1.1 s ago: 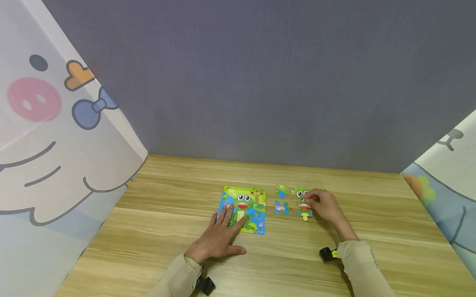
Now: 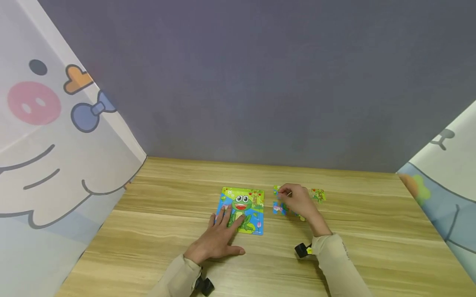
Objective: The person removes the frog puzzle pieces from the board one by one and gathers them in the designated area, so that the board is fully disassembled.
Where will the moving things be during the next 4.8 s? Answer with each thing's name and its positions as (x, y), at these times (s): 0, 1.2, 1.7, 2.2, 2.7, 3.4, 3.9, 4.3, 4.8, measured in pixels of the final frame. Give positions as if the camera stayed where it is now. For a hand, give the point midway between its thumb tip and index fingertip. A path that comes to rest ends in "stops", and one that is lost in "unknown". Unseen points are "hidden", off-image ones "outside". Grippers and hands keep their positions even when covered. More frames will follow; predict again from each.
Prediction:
green and blue puzzle edge piece: (256, 211) (252, 211) (251, 209) (252, 210) (262, 203) (304, 202) (321, 210) stops
left hand: (244, 237) (252, 244) unknown
right hand: (279, 197) (249, 211) (249, 211) (252, 207) (266, 199) (309, 197) (325, 207) (327, 209) (327, 210)

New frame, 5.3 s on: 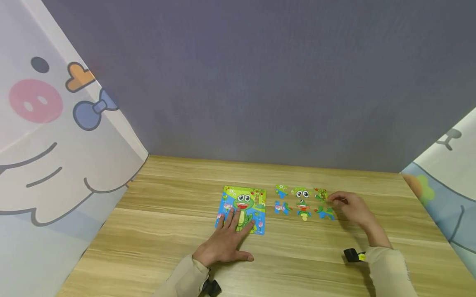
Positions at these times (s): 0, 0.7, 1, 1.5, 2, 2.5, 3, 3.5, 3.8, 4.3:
blue corner puzzle piece with lotus bud: (220, 220) (220, 220) (220, 220) (220, 220) (220, 220) (226, 222) (226, 219) (240, 217) (255, 212) (277, 220)
right hand: (335, 204) (300, 192) (264, 201) (235, 215) (229, 221) (229, 221) (230, 217) (243, 209) (261, 210) (283, 220)

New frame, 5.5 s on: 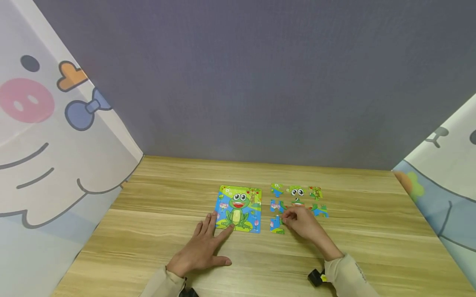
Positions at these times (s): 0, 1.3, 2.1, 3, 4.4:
frog belly and legs puzzle piece: (237, 223) (237, 223) (236, 222) (236, 219) (290, 217)
right hand: (284, 225) (241, 218) (239, 222) (241, 216) (297, 216)

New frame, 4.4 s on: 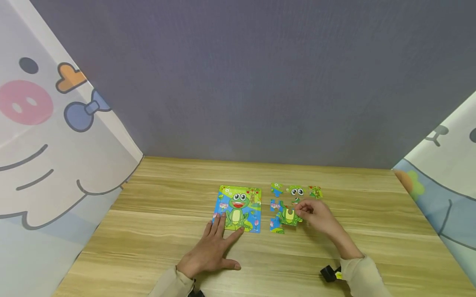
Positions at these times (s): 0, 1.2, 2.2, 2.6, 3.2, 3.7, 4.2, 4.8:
frog belly and legs puzzle piece: (289, 217) (299, 227) stops
blue corner puzzle piece with lily pad: (253, 224) (253, 224) (253, 224) (253, 224) (253, 224) (252, 224) (251, 223) (267, 213)
right hand: (297, 216) (308, 229) (278, 214) (255, 214) (250, 221) (250, 220) (252, 216) (271, 207)

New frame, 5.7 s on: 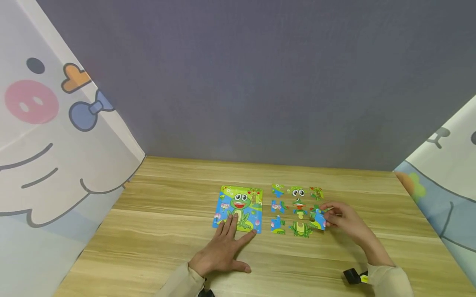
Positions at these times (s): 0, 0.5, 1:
blue corner puzzle piece with lily pad: (318, 219) (327, 233) (326, 233)
right hand: (326, 217) (335, 229) (333, 231)

